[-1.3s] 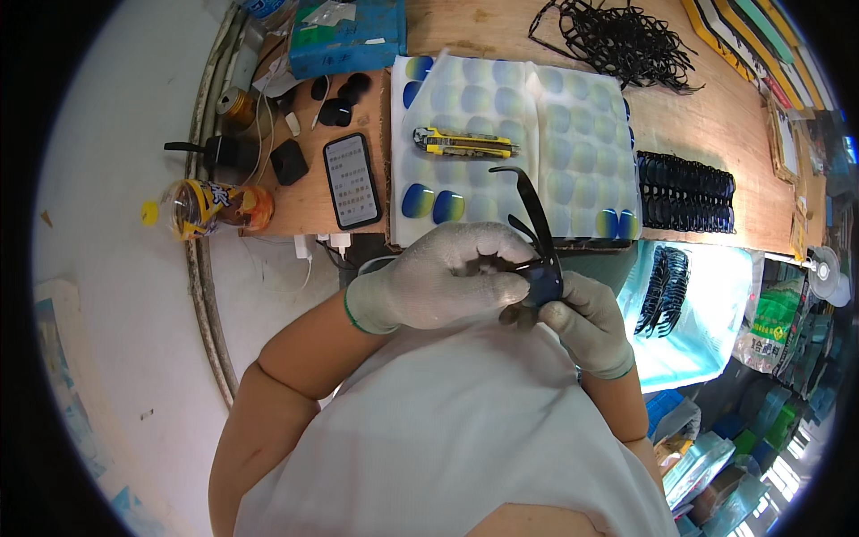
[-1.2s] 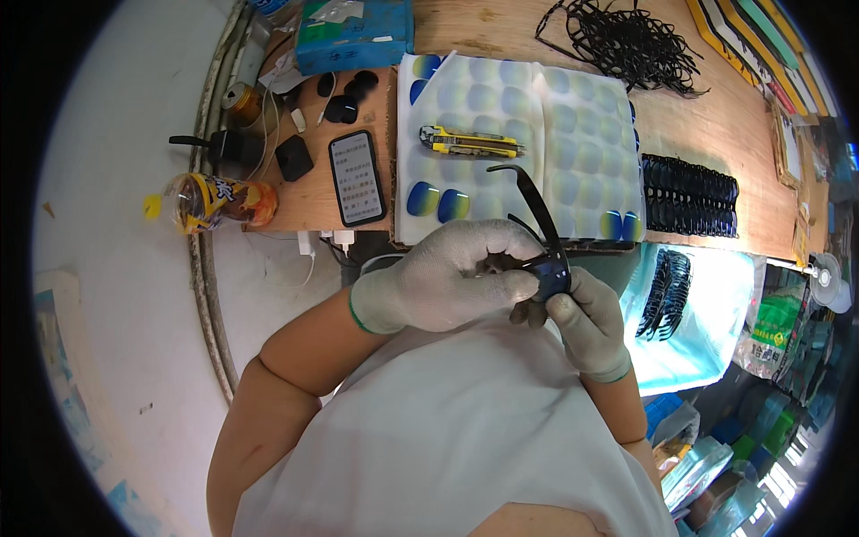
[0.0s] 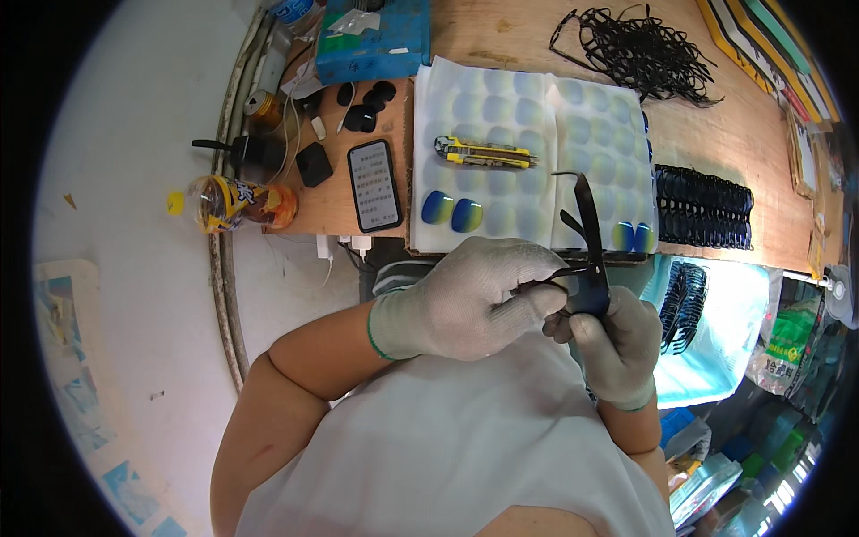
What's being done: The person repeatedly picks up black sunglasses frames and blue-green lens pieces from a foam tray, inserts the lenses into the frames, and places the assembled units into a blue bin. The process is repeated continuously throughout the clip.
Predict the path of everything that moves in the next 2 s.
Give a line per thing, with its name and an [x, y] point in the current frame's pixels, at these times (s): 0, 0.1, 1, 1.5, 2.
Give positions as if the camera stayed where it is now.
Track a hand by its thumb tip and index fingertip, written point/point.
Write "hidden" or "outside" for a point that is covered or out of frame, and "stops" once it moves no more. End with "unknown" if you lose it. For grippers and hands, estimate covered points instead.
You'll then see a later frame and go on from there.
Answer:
black sunglasses with blue lenses: [585, 282] [590, 281] [750, 217] [751, 205] [752, 189]
tangled pile of black sunglasses frames: [642, 55] [642, 55] [642, 55] [642, 58] [579, 40]
left hand: [560, 308]/[564, 300] [563, 303]/[569, 290] [532, 153]/[542, 125] [582, 61]/[553, 24] [499, 25]/[489, 38]
right hand: [573, 316]/[572, 314] [574, 310]/[574, 306] [748, 209]/[744, 214] [700, 87]/[715, 94] [615, 60]/[628, 62]

